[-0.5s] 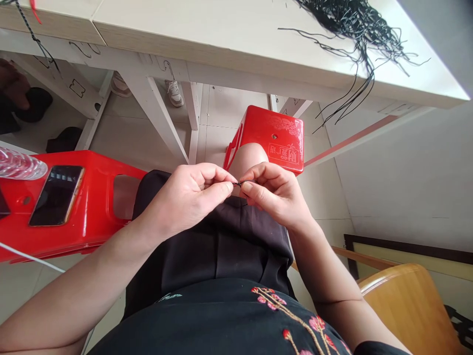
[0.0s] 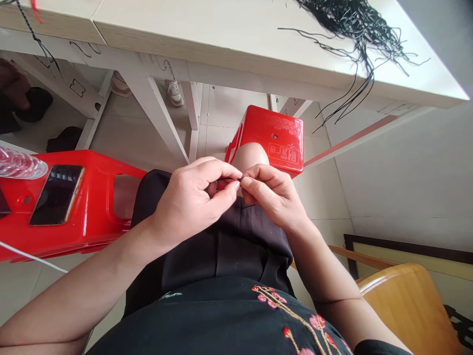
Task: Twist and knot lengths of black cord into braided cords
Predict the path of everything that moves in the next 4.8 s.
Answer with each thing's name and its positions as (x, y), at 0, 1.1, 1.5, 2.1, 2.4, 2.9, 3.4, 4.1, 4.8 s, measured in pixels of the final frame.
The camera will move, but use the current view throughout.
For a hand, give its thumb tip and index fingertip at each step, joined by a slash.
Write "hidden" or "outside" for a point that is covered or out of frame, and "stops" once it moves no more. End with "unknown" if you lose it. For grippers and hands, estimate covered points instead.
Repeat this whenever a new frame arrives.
twisted black cord: (241, 180) (238, 183) (236, 181) (237, 180) (235, 182) (231, 181) (234, 185) (235, 179) (222, 170)
left hand: (235, 186)/(242, 184) (234, 183)/(240, 171) (232, 182)/(239, 163) (228, 182)/(236, 166) (228, 181)/(233, 163) (220, 185)/(233, 168) (225, 186)/(231, 194) (222, 185)/(226, 175) (185, 169)/(189, 156)
right hand: (242, 178)/(243, 190) (242, 179)/(245, 189) (240, 177)/(245, 190) (240, 180)/(241, 188) (239, 182)/(242, 189) (240, 181)/(239, 188) (236, 188)/(236, 195) (247, 176)/(248, 182) (263, 170)/(262, 176)

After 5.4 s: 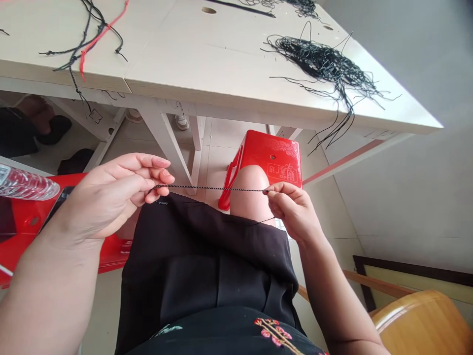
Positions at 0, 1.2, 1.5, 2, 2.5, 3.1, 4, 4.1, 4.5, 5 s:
twisted black cord: (216, 188) (230, 210) (233, 209) (240, 207) (239, 204) (234, 210) (217, 197) (215, 198) (215, 195) (211, 29)
left hand: (162, 179)/(167, 168) (223, 212)/(227, 219) (224, 211)/(233, 212) (236, 207)/(235, 206) (232, 205)/(240, 206) (232, 213)/(234, 196) (165, 200)/(168, 190) (160, 201)/(166, 191) (167, 197)/(167, 189) (159, 33)/(151, 20)
right hand: (266, 191)/(266, 195) (235, 215)/(237, 225) (235, 208)/(239, 221) (233, 214)/(251, 224) (244, 200)/(246, 210) (238, 212)/(235, 212) (266, 193)/(267, 199) (265, 195)/(266, 199) (261, 195)/(263, 198) (269, 43)/(272, 49)

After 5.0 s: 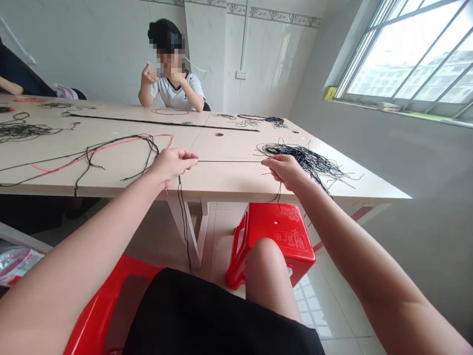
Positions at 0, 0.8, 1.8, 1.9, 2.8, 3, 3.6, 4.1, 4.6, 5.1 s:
twisted black cord: (229, 161) (234, 156) (234, 158) (232, 156) (259, 272) (264, 282) (253, 296) (251, 299) (250, 292) (255, 296)
left hand: (199, 166)/(196, 160) (211, 159)/(210, 150) (211, 157)/(213, 152) (214, 157)/(217, 149) (256, 280)/(255, 289) (258, 288)/(257, 297) (248, 295)/(246, 294) (249, 301)/(251, 302) (243, 289)/(238, 296) (251, 290)/(247, 297)
right hand: (264, 163)/(267, 166) (260, 160)/(265, 155) (258, 156)/(262, 153) (254, 154)/(255, 156) (267, 275)/(260, 281) (274, 281)/(266, 287) (294, 292)/(291, 282) (257, 302)/(255, 300) (275, 292)/(271, 284) (273, 309)/(273, 306)

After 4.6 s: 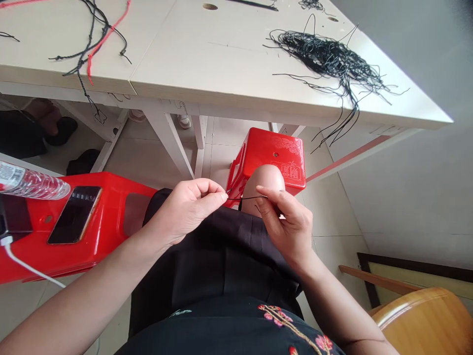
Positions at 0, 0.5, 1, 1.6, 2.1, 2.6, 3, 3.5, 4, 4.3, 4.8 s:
twisted black cord: (235, 199) (240, 201) (245, 197) (240, 195) (225, 190) (231, 195) (231, 191) (234, 205) (227, 196) (229, 200) (230, 202)
left hand: (228, 197)/(222, 203) (236, 196)/(231, 202) (236, 197)/(235, 205) (235, 195)/(232, 203) (223, 181)/(221, 184) (234, 193)/(231, 193) (235, 199)/(231, 195) (237, 208)/(228, 206) (231, 196)/(224, 193) (235, 208)/(231, 202) (236, 209)/(234, 202)
right hand: (261, 200)/(257, 193) (257, 212)/(257, 207) (238, 205)/(267, 181) (241, 206)/(257, 201) (234, 215)/(225, 215) (235, 190)/(233, 189) (234, 191)/(233, 193) (234, 189)/(232, 186) (233, 193)/(228, 194) (231, 195)/(225, 199) (231, 195)/(225, 199)

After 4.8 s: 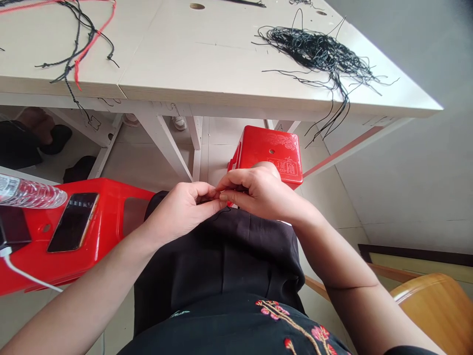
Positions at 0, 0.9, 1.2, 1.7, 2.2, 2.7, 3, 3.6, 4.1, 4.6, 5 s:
twisted black cord: (225, 200) (218, 192) (219, 200) (227, 208) (227, 204) (219, 199) (225, 211) (227, 203) (227, 203) (227, 197) (226, 190)
left hand: (231, 207)/(230, 200) (221, 195)/(214, 197) (219, 201)/(213, 206) (227, 213)/(219, 221) (225, 204)/(222, 206) (217, 199)/(210, 204) (228, 219)/(221, 224) (224, 205)/(222, 205) (227, 202)/(223, 201) (226, 195)/(220, 201) (230, 192)/(225, 193)
right hand: (225, 193)/(220, 198) (227, 200)/(223, 177) (231, 204)/(224, 205) (222, 192)/(224, 195) (226, 195)/(227, 197) (243, 204)/(237, 204) (224, 201)/(224, 203) (227, 195)/(228, 202) (227, 202)/(225, 210) (235, 187)/(231, 189) (223, 201)/(225, 204)

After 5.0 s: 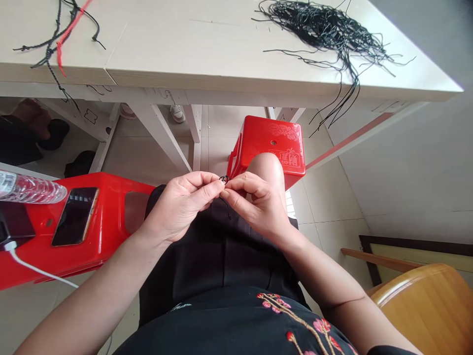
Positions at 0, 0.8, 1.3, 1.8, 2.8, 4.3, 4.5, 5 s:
twisted black cord: (224, 181) (226, 184) (218, 178) (218, 177) (231, 195) (234, 201) (228, 190) (228, 185)
left hand: (229, 184)/(223, 185) (224, 177)/(220, 183) (208, 171)/(209, 177) (212, 172)/(212, 178) (232, 189)/(229, 190) (239, 202)/(230, 195) (232, 196)/(225, 198) (225, 195)/(220, 198)
right hand: (221, 193)/(223, 197) (229, 199)/(234, 197) (247, 229)/(248, 233) (245, 213)/(240, 217) (225, 190)/(230, 188) (229, 191)/(233, 195) (243, 165)/(241, 163) (244, 182)/(246, 190)

